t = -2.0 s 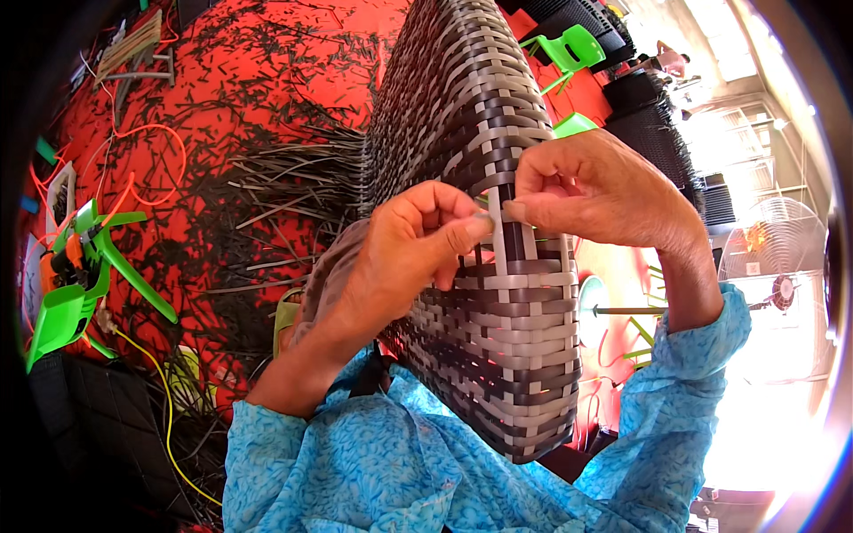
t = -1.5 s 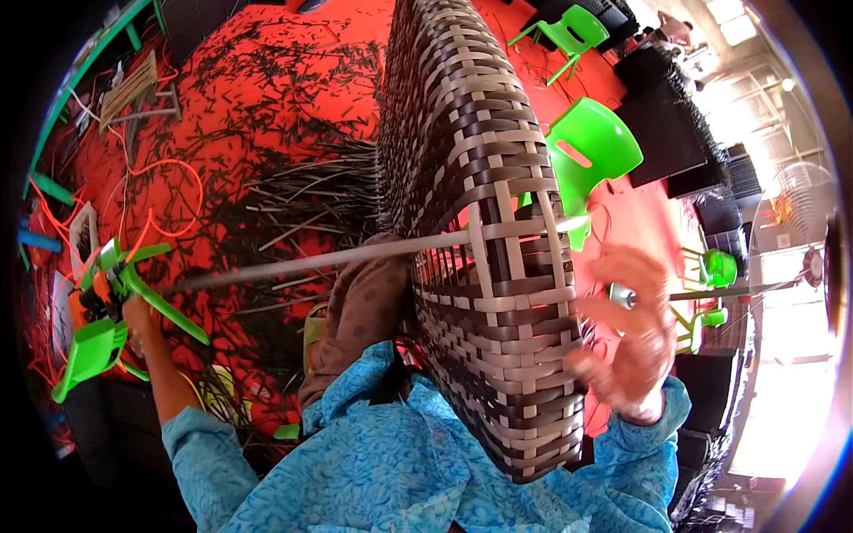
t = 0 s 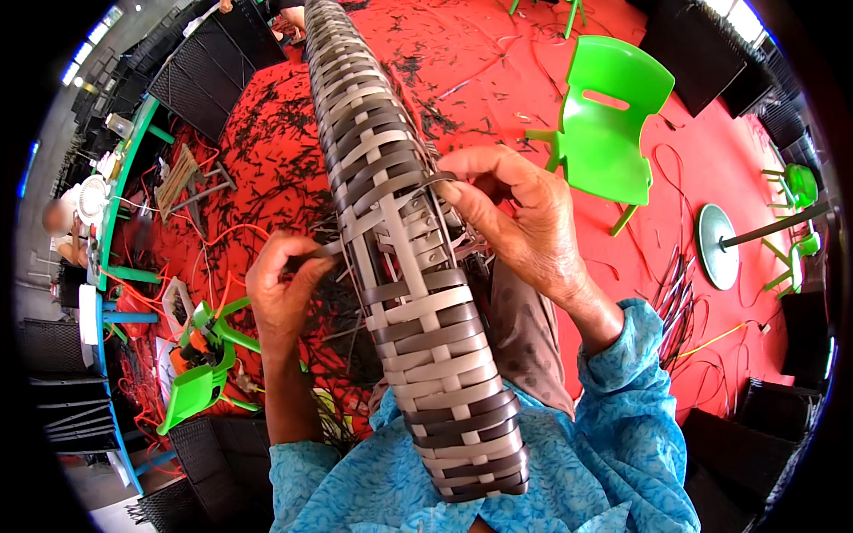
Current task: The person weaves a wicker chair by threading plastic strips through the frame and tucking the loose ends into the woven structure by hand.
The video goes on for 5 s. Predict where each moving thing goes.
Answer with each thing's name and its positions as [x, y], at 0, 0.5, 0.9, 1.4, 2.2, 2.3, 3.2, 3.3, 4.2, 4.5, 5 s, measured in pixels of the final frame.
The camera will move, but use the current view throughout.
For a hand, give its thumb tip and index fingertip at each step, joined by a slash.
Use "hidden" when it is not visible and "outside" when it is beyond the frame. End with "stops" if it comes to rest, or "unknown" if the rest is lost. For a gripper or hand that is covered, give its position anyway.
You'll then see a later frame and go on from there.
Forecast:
brown and grey woven wicker chair panel: [407, 253] [412, 252] [431, 262] [449, 257] [429, 263] [431, 263] [394, 256] [395, 257] [396, 265] [400, 269] [404, 267]
long grey plastic weaving strip: [340, 245] [390, 188] [393, 175] [412, 171] [402, 200] [401, 193] [405, 173] [403, 176] [399, 189] [378, 217] [373, 258]
left hand: [330, 264]/[320, 257] [307, 251]/[299, 209] [372, 193]/[377, 169] [391, 151]/[391, 156] [365, 205]/[376, 197] [367, 196]/[381, 189] [341, 303]/[329, 282] [334, 293]/[319, 284] [345, 223]/[343, 216] [341, 244]/[340, 227] [352, 298]/[333, 285]
right hand: [444, 192]/[448, 172] [419, 203]/[417, 173] [407, 188]/[413, 163] [414, 195]/[399, 194] [413, 205]/[418, 187] [414, 212]/[420, 192] [440, 213]/[429, 156] [448, 207]/[430, 160] [460, 183]/[438, 164] [466, 205]/[448, 188] [437, 195]/[432, 175]

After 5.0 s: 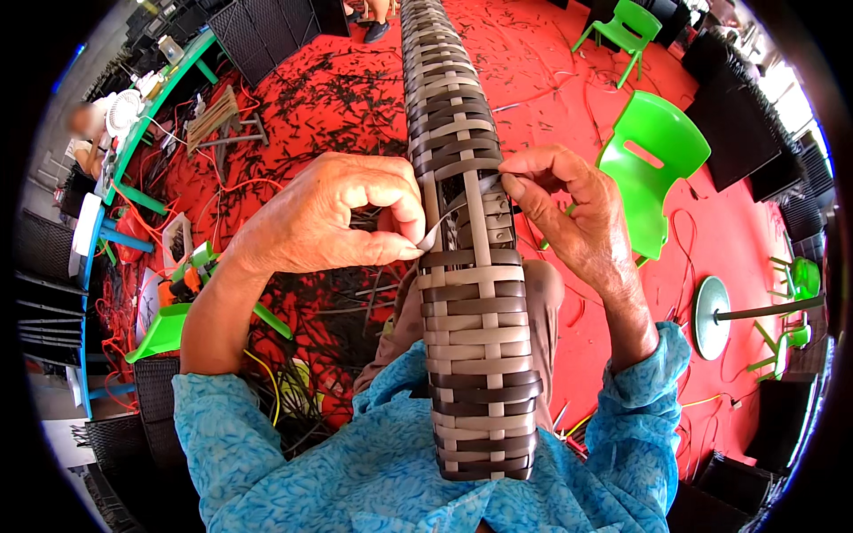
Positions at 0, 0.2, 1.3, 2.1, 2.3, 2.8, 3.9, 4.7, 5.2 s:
brown and grey woven wicker chair panel: [467, 240] [462, 239] [467, 240] [439, 234] [439, 235] [436, 219] [480, 231] [523, 234] [526, 224]
long grey plastic weaving strip: [440, 224] [447, 170] [456, 217] [426, 186] [422, 186] [401, 184] [464, 180] [520, 175] [518, 197]
left hand: [407, 256]/[395, 238] [409, 194]/[402, 186] [433, 245]/[431, 223] [379, 214]/[371, 184] [385, 215]/[367, 184] [342, 211]/[338, 172] [440, 220]/[428, 189] [495, 186]/[490, 167] [433, 206]/[432, 206]
right hand: [510, 186]/[510, 168] [514, 187]/[512, 168] [521, 197]/[509, 178] [495, 197]/[475, 187] [492, 199]/[478, 181] [463, 195]/[472, 179] [545, 160]/[498, 173] [575, 194]/[566, 171] [599, 191]/[589, 172]

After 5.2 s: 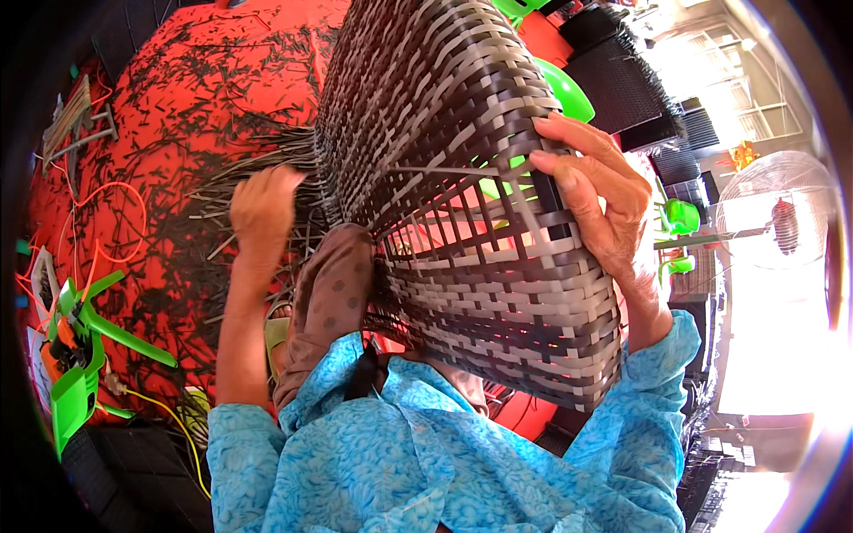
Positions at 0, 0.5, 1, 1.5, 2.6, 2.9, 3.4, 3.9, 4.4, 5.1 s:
brown and grey woven wicker chair panel: [460, 207] [450, 203] [451, 203] [452, 204] [447, 209] [448, 208] [448, 209] [446, 212] [442, 214] [436, 208]
long grey plastic weaving strip: [420, 169] [475, 194] [496, 176] [524, 156] [508, 183] [470, 255] [478, 270] [479, 219] [479, 179] [432, 166]
left hand: [319, 187]/[316, 188] [436, 223]/[435, 181] [472, 181]/[471, 161] [510, 150]/[477, 145] [496, 189]/[489, 164] [512, 212]/[480, 177] [513, 196]/[509, 177] [490, 190]/[486, 192] [460, 270]/[461, 253] [382, 190]/[376, 160]
right hand: [550, 171]/[537, 150] [529, 178]/[514, 159] unknown

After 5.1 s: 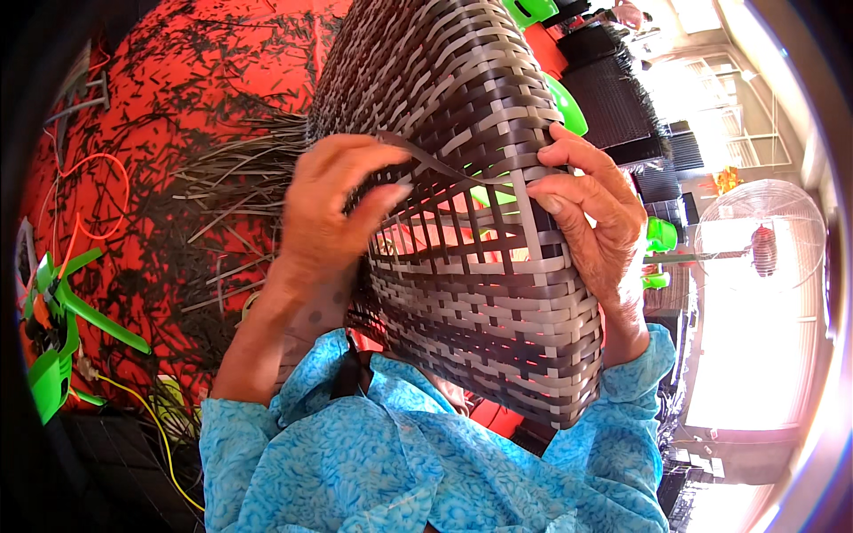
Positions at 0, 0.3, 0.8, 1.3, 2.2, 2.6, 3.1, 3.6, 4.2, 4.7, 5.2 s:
brown and grey woven wicker chair panel: [450, 211] [459, 211] [469, 204] [461, 195] [377, 194] [360, 203] [353, 206] [350, 198] [407, 206] [483, 201] [459, 179]
long grey plastic weaving strip: [446, 168] [494, 180] [473, 170] [450, 180] [364, 165] [340, 158] [319, 173] [316, 178] [336, 175] [462, 169] [423, 188]
left hand: [392, 187]/[392, 156] [466, 197]/[473, 179] [419, 190]/[427, 156] [388, 203]/[403, 153] [252, 189]/[278, 156] [255, 203]/[251, 151] [244, 250]/[220, 194] [240, 277]/[201, 219] [348, 204]/[327, 138] [429, 197]/[428, 133] [404, 211]/[380, 145]
right hand: [538, 198]/[535, 186] [542, 188]/[544, 162] [570, 170]/[541, 147] [544, 176]/[497, 151] [458, 187]/[467, 155] [425, 172]/[438, 147] [422, 189]/[414, 131] [421, 192]/[415, 133] [494, 207]/[470, 140] [548, 190]/[532, 148] [531, 199]/[506, 149]

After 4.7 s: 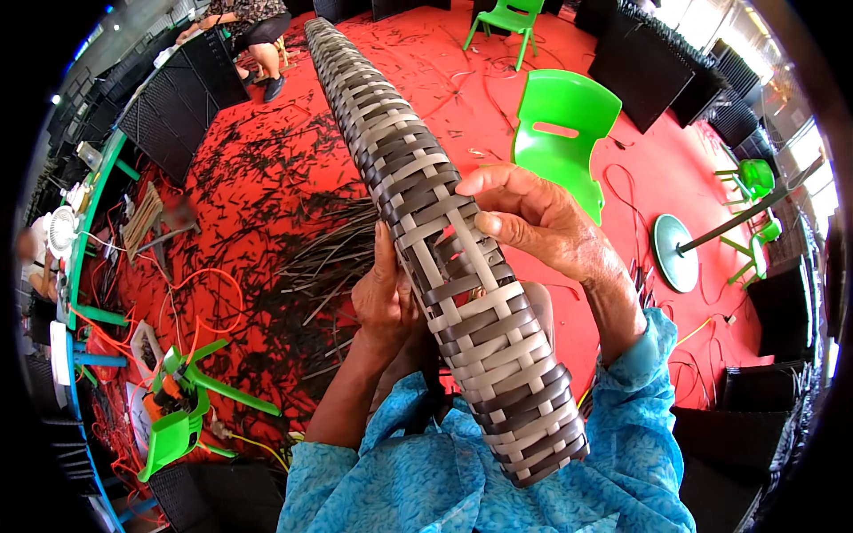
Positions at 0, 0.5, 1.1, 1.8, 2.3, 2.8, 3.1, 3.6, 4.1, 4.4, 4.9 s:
brown and grey woven wicker chair panel: [440, 253] [414, 244] [409, 243] [395, 262] [376, 273] [425, 260] [483, 241] [478, 236] [487, 234] stops
long grey plastic weaving strip: [426, 229] [406, 256] [407, 267] [385, 272] [353, 270] [408, 229] [501, 192] [526, 201] [480, 232] [432, 240] [388, 263]
left hand: [413, 262]/[377, 219] [404, 277]/[354, 239] [419, 287]/[355, 242] [398, 291]/[339, 255] [379, 295]/[325, 254] [396, 271]/[362, 225] [471, 236]/[459, 211] [510, 230]/[507, 214] [404, 271]/[410, 260] [269, 313]/[268, 315] [173, 365]/[173, 364]
right hand: [482, 222]/[461, 187] [455, 242]/[433, 204] [440, 243]/[425, 190] [439, 213]/[409, 184] [413, 212]/[371, 239] [470, 192]/[434, 189] [557, 157]/[547, 142] [527, 182]/[535, 170] [557, 185]/[566, 163] [563, 182]/[571, 161] [565, 178]/[574, 162]

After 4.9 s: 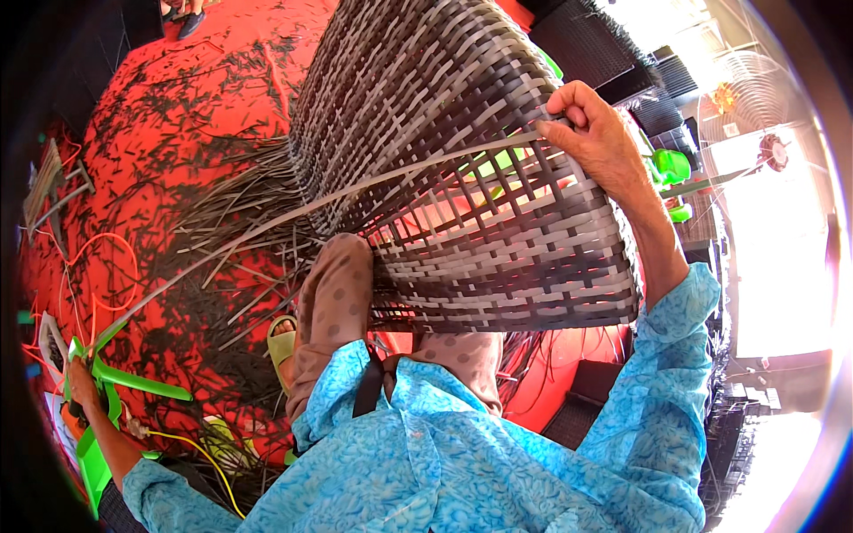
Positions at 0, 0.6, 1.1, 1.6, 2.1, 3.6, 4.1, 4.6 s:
brown and grey woven wicker chair panel: [446, 173] [449, 174] [462, 181] [471, 184] [467, 180] [453, 188] [452, 187] [447, 193]
long grey plastic weaving strip: [307, 208] [295, 214] [475, 104] [530, 98] [551, 87] [423, 221] [253, 67] [422, 191]
left hand: [77, 362]/[77, 361] [74, 130]/[79, 144] [458, 37]/[477, 43] [550, 69]/[546, 73] outside [508, 182]/[508, 162] [500, 166]/[500, 166] [465, 176]/[468, 180]
right hand: [541, 127]/[551, 114] [538, 123]/[547, 108] [538, 122]/[543, 110] [539, 121]/[540, 107] [533, 125]/[532, 110] [569, 135]/[563, 114] [580, 119]/[575, 109] [551, 114]/[568, 145]

